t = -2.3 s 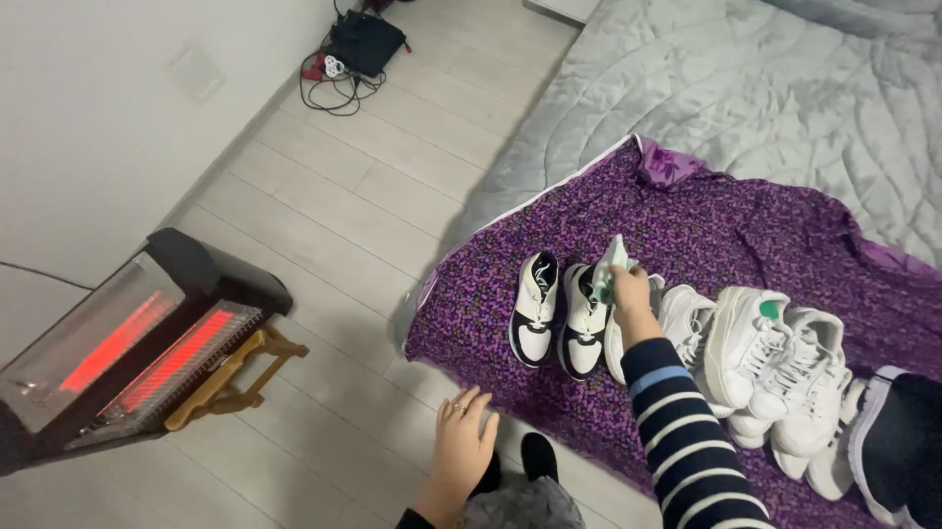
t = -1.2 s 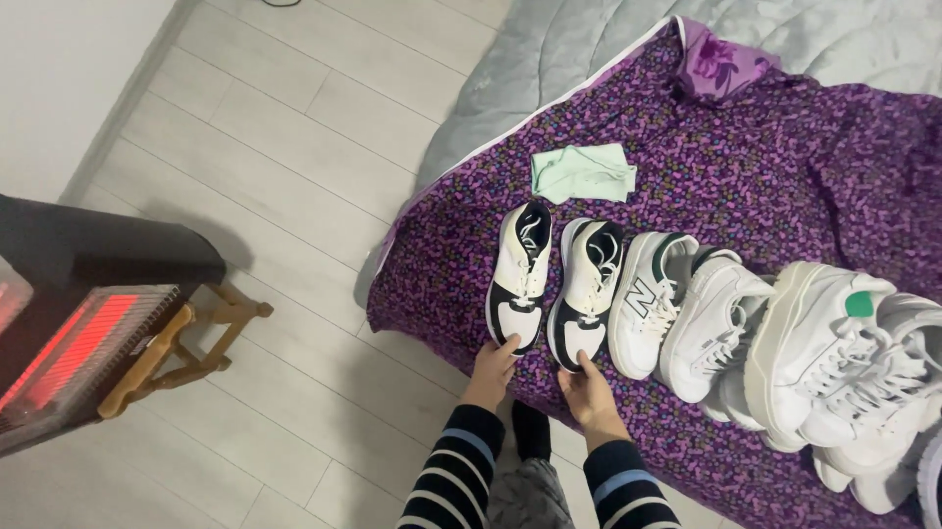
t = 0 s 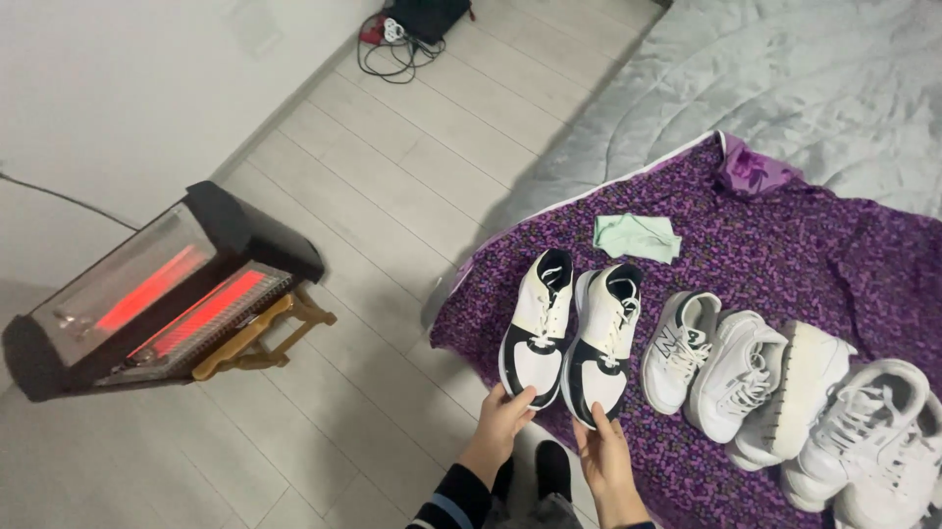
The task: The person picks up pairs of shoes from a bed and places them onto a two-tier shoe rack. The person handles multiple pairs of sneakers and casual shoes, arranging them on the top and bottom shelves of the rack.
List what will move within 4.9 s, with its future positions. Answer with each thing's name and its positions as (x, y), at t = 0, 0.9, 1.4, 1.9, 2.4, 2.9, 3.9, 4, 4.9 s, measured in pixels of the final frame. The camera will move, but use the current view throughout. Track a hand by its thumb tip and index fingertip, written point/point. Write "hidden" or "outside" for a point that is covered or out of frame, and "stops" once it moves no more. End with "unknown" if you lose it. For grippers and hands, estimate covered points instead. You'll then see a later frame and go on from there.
black and white sneaker: (537, 329) (373, 424) outside outside outside outside outside outside outside
black and white sneaker: (602, 344) (469, 369) (343, 498) outside outside outside outside outside outside
left hand: (534, 385)/(531, 374) (419, 512)/(408, 474) outside outside outside outside outside outside outside
right hand: (594, 406)/(598, 400) (515, 446)/(508, 417) (436, 527)/(427, 500) outside outside outside outside outside outside

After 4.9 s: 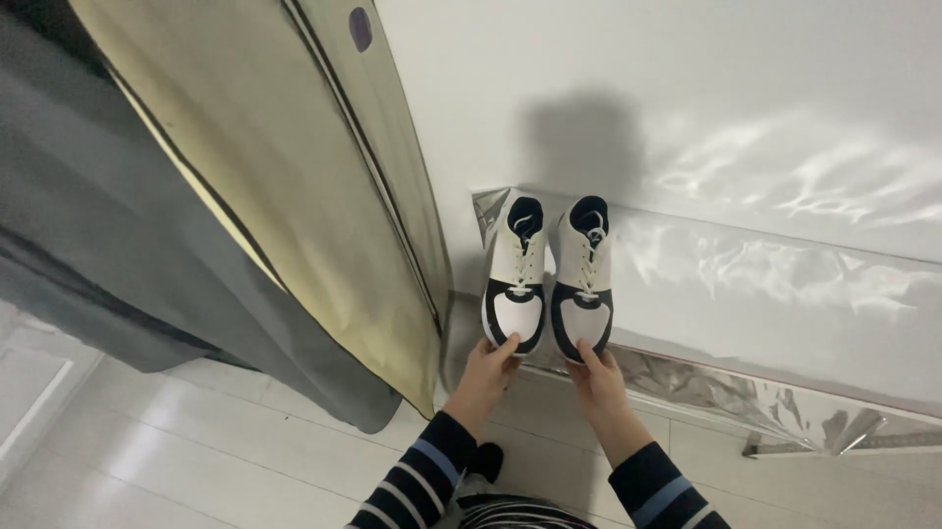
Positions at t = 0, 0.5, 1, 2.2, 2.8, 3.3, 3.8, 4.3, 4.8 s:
black and white sneaker: (515, 275) (527, 278) (532, 271) (423, 171) (423, 171) (423, 171) (423, 171) (423, 171) hidden
left hand: (526, 324)/(508, 328) (523, 328)/(504, 327) (520, 342)/(508, 342) (510, 375)/(483, 343) (589, 419)/(589, 381) (570, 382)/(571, 336) (591, 399)/(595, 353) (667, 509)/(682, 460) outside
right hand: (579, 335)/(583, 340) (577, 332)/(579, 339) (580, 344)/(584, 352) (576, 379)/(571, 384) (599, 426)/(631, 399) (586, 391)/(622, 356) (614, 414)/(655, 384) outside/(745, 519) outside

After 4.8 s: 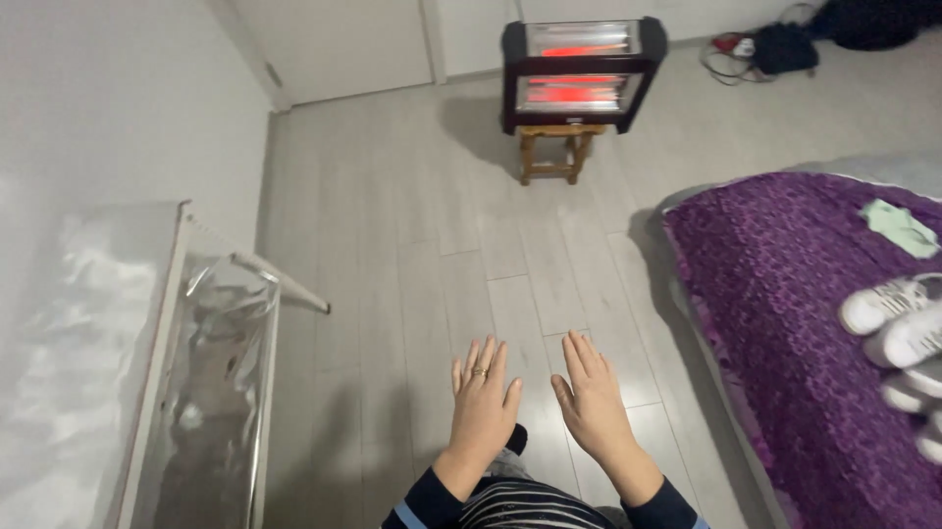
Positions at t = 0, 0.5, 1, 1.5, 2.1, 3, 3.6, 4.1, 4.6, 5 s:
left hand: (518, 380)/(504, 344) (588, 333)/(588, 298) (703, 357)/(713, 327) (860, 385)/(869, 353) outside outside/(930, 411) outside/(916, 423) outside/(928, 423) outside outside
right hand: (554, 379)/(565, 338) (635, 349)/(663, 322) (748, 396)/(788, 383) (914, 424)/outside outside outside outside outside outside outside

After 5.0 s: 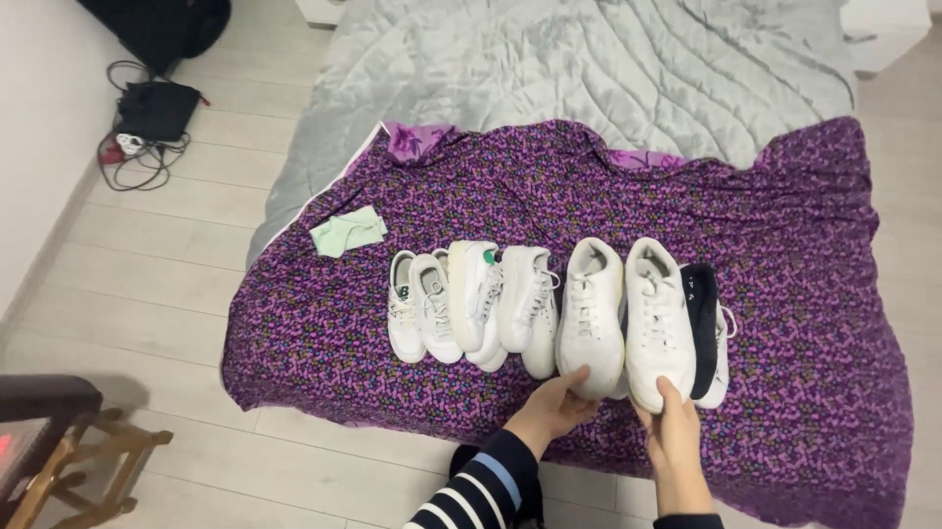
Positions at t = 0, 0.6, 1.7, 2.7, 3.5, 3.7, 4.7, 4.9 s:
white sneaker with dark side logo: (592, 317) (476, 376) outside outside hidden hidden hidden hidden
white sneaker with dark side logo: (658, 325) (550, 383) outside hidden hidden hidden hidden hidden
left hand: (587, 368)/(585, 376) (496, 437)/(487, 421) outside outside outside outside outside outside
right hand: (661, 379)/(667, 369) (578, 423)/(569, 395) outside outside outside outside outside outside

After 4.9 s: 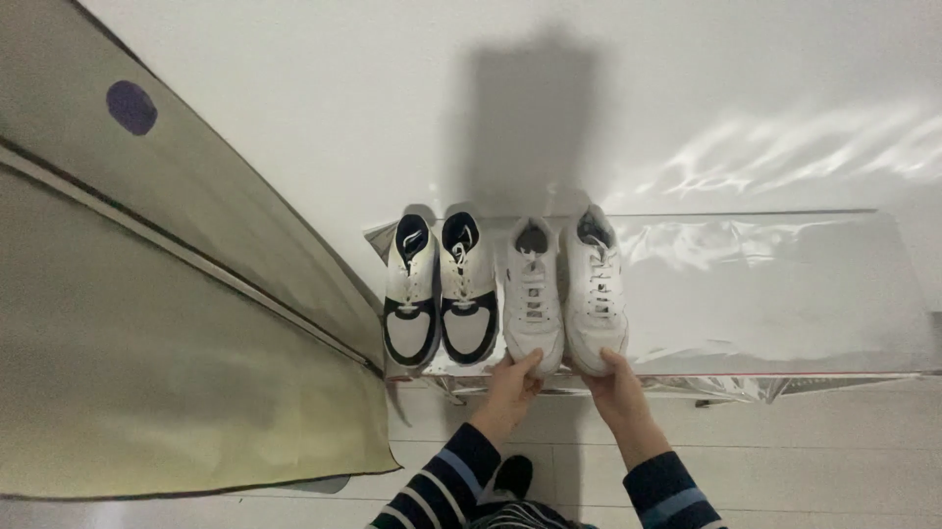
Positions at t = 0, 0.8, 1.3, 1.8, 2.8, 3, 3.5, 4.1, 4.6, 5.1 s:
white sneaker with dark side logo: (533, 297) (528, 277) (528, 279) (527, 282) (530, 291) (530, 291) (530, 291) hidden hidden hidden
white sneaker with dark side logo: (595, 289) (586, 263) (584, 267) (581, 277) (581, 289) (581, 289) (581, 289) (581, 289) hidden hidden
left hand: (546, 348)/(524, 347) (540, 331)/(519, 335) (540, 333)/(515, 338) (532, 351)/(518, 354) (621, 449)/(630, 422) (631, 474)/(648, 444) (603, 469)/(623, 428) outside outside outside
right hand: (595, 337)/(598, 322) (585, 317)/(583, 311) (582, 320)/(580, 323) (578, 337)/(579, 356) (650, 484)/(691, 461) (659, 519)/(710, 504) (628, 498)/(687, 489) outside outside outside

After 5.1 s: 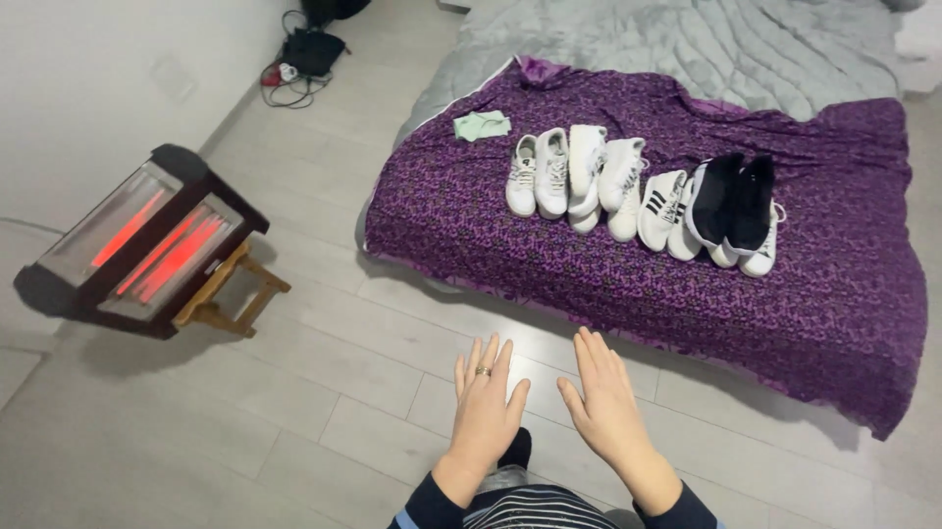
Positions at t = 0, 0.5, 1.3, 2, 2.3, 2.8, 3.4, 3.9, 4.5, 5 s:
plain white sneaker: (552, 172) (552, 172) (552, 172) (552, 172) (552, 172) (556, 180) (563, 157) (548, 143) (545, 154) (529, 196)
plain white sneaker: (583, 203) (583, 203) (583, 203) (583, 203) (583, 203) (588, 214) (596, 185) (595, 157) (588, 154) (577, 173)
left hand: (525, 381)/(510, 344) (567, 338)/(561, 304) (633, 242)/(619, 220) (575, 236)/(560, 239) (558, 235)/(541, 248) (566, 207)/(549, 225) (574, 171)/(552, 193) (553, 172)/(545, 180) (558, 183)/(544, 194) (555, 231)/(536, 231)
right hand: (560, 381)/(576, 336) (600, 344)/(625, 310) (655, 250)/(671, 228) (606, 235)/(614, 237) (581, 232)/(592, 246) (577, 238)/(588, 248) (593, 199)/(597, 223) (601, 196)/(595, 204) (603, 197)/(593, 208) (605, 214)/(590, 221)

